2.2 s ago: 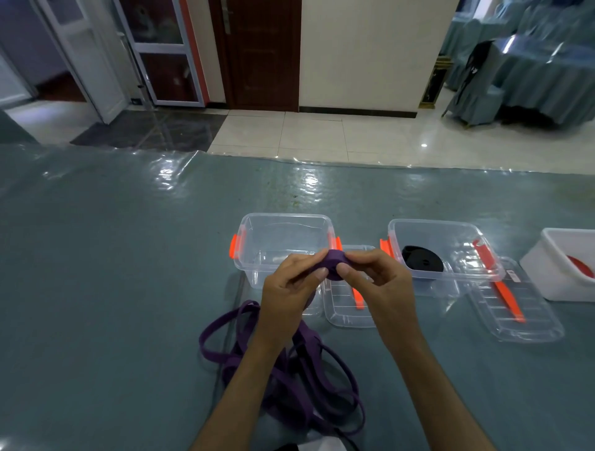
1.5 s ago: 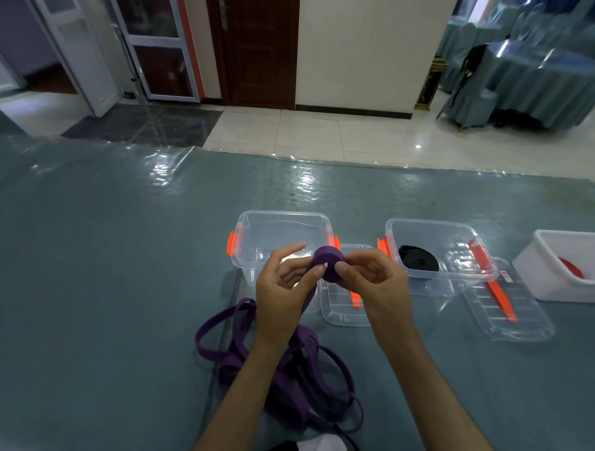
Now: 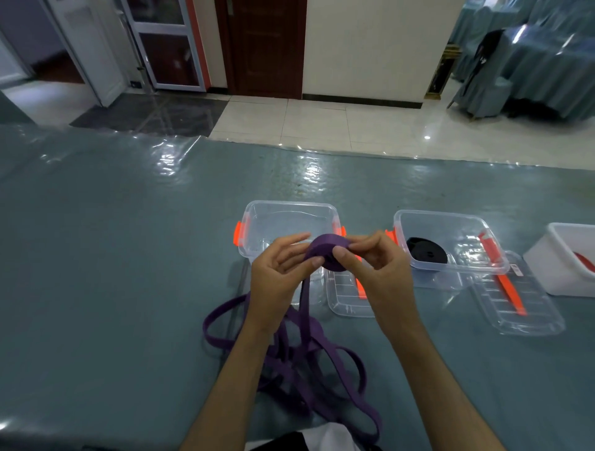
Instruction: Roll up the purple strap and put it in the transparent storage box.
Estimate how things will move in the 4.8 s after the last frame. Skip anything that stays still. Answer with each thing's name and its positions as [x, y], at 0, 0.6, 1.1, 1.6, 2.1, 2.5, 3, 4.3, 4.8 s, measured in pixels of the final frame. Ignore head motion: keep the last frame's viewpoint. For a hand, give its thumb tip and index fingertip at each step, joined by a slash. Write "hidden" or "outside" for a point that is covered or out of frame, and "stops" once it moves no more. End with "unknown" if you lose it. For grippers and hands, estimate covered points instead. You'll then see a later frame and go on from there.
left hand: [321, 259]/[311, 236] [321, 260]/[318, 235] [324, 262]/[320, 242] [325, 260]/[323, 236] [320, 259]/[315, 238] [322, 257]/[313, 236] [321, 259]/[312, 243] [316, 253]/[313, 236] [313, 252]/[309, 240]
right hand: [338, 251]/[349, 251] [346, 250]/[356, 256] [344, 256]/[348, 241] [347, 252]/[353, 238] [342, 257]/[351, 253] [339, 256]/[354, 249] [342, 250]/[355, 236] [343, 256]/[356, 254] [340, 257]/[356, 254]

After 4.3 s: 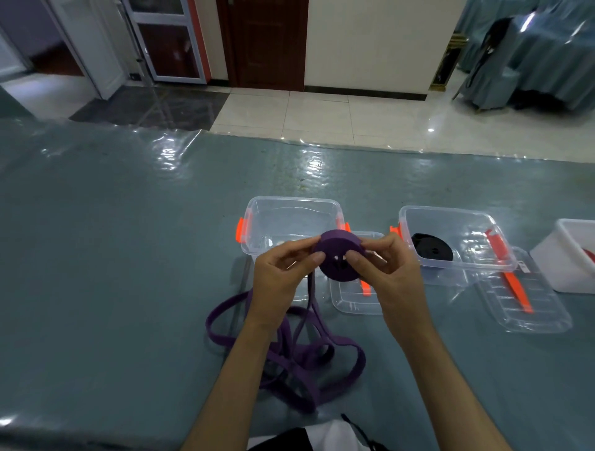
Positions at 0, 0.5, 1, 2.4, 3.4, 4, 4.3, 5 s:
purple strap: [338, 256] [334, 263] [343, 263] [338, 266] [340, 268] [342, 262] [332, 260] [340, 270]
left hand: [321, 253]/[318, 234] [317, 251]/[314, 239] [326, 261]/[323, 244] [319, 260]/[316, 242] [324, 262]/[316, 243] [323, 266]/[319, 237] [312, 258]/[305, 238] [325, 257]/[320, 239]
right hand: [349, 255]/[362, 253] [345, 257]/[362, 253] [352, 252]/[361, 242] [346, 253]/[354, 242] [344, 268]/[364, 248] [351, 258]/[366, 239] [349, 258]/[356, 241] [350, 265]/[366, 246]

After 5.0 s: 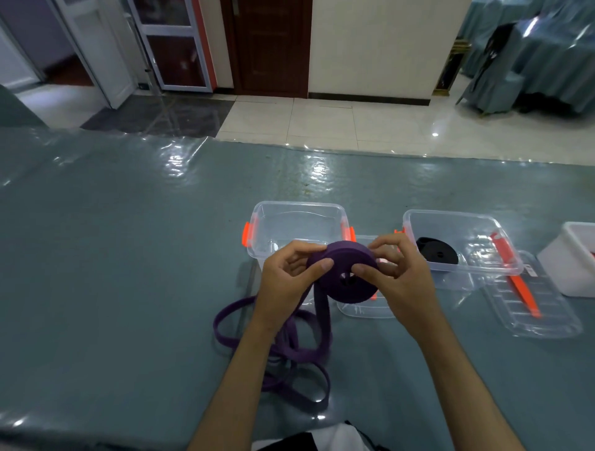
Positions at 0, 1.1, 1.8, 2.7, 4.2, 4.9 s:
purple strap: [345, 272] [340, 287] [338, 300] [361, 271] [354, 295] [346, 277]
left hand: [329, 259]/[325, 242] [338, 272]/[327, 245] [331, 281]/[326, 257] [285, 291]/[289, 293] [339, 282]/[327, 265] [324, 274]/[323, 249]
right hand: [354, 267]/[370, 249] [340, 282]/[351, 256] [338, 294]/[332, 265] [374, 267]/[381, 234] [356, 291]/[352, 262] [356, 274]/[365, 246]

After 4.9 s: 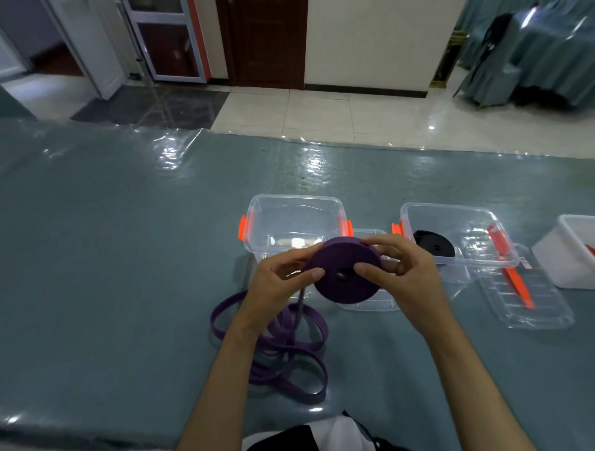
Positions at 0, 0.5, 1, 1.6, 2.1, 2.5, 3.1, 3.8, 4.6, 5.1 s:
purple strap: [345, 271] [341, 270] [338, 283] [344, 283] [346, 269] [328, 244] [306, 227] [295, 242] [294, 237] [294, 237]
left hand: [322, 268]/[322, 242] [319, 257]/[312, 238] [324, 266]/[314, 252] [323, 260]/[312, 249] [316, 262]/[312, 252] [304, 243]/[299, 228] [292, 221]/[288, 213] [283, 237]/[281, 232] [285, 231]/[285, 235] [302, 331]/[295, 321]
right hand: [355, 268]/[365, 240] [354, 271]/[371, 253] [346, 276]/[368, 264] [350, 271]/[360, 242] [356, 261]/[368, 243] [336, 236]/[350, 225] [325, 225]/[318, 222] [303, 244]/[302, 245] [318, 260]/[313, 255] [318, 338]/[317, 318]

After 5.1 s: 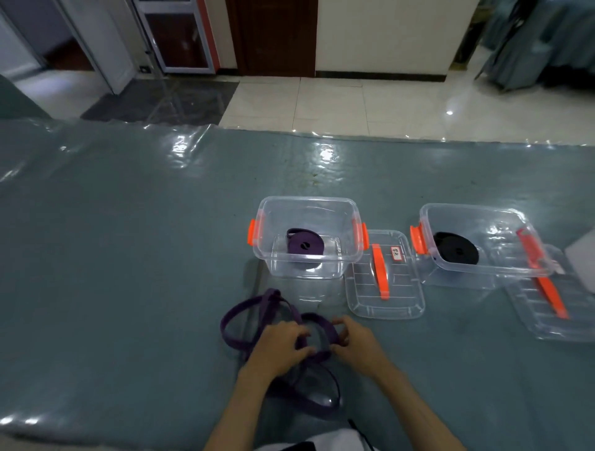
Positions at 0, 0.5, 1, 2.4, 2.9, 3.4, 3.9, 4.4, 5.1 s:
purple strap: [299, 352] [310, 313] [310, 324] [334, 282] [331, 277] [343, 277] [336, 268] [336, 264] [338, 273]
left hand: [314, 345]/[307, 333] [304, 326]/[300, 323] [346, 284]/[333, 262] [346, 282]/[339, 268] [341, 282]/[332, 267] [354, 294]/[347, 269] [340, 281]/[334, 271] [339, 279]/[330, 274] [338, 282]/[337, 272]
right hand: [331, 352]/[331, 330] [361, 293]/[358, 268] [378, 275]/[368, 247] [361, 277]/[345, 286] [355, 274]/[350, 260] [361, 281]/[362, 264] [352, 277]/[360, 265] [351, 282]/[358, 264] [353, 276]/[359, 271]

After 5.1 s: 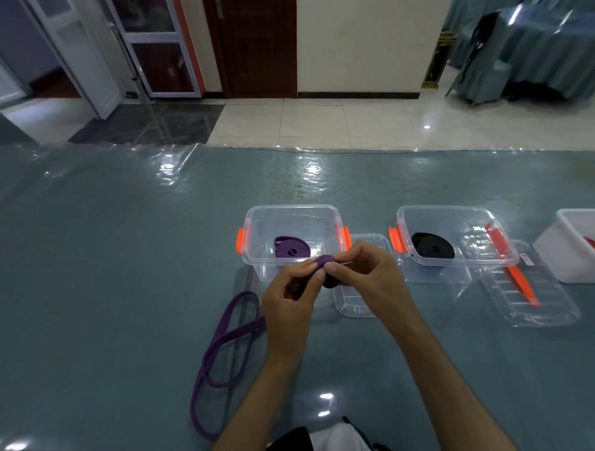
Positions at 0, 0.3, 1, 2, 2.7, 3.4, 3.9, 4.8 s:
purple strap: [322, 271] [326, 260] [330, 259] [328, 256] [324, 258] [336, 274] [321, 267] [323, 259]
left hand: [318, 272]/[316, 262] [325, 270]/[318, 251] [327, 265]/[317, 253] [326, 271]/[314, 247] [316, 265]/[307, 243] [324, 272]/[315, 260] [313, 278]/[302, 258] [318, 269]/[305, 244]
right hand: [331, 265]/[336, 262] [338, 257]/[339, 253] [342, 256]/[347, 249] [340, 256]/[344, 249] [341, 254]/[339, 241] [338, 261]/[341, 257] [319, 261]/[322, 246] [336, 257]/[341, 243]

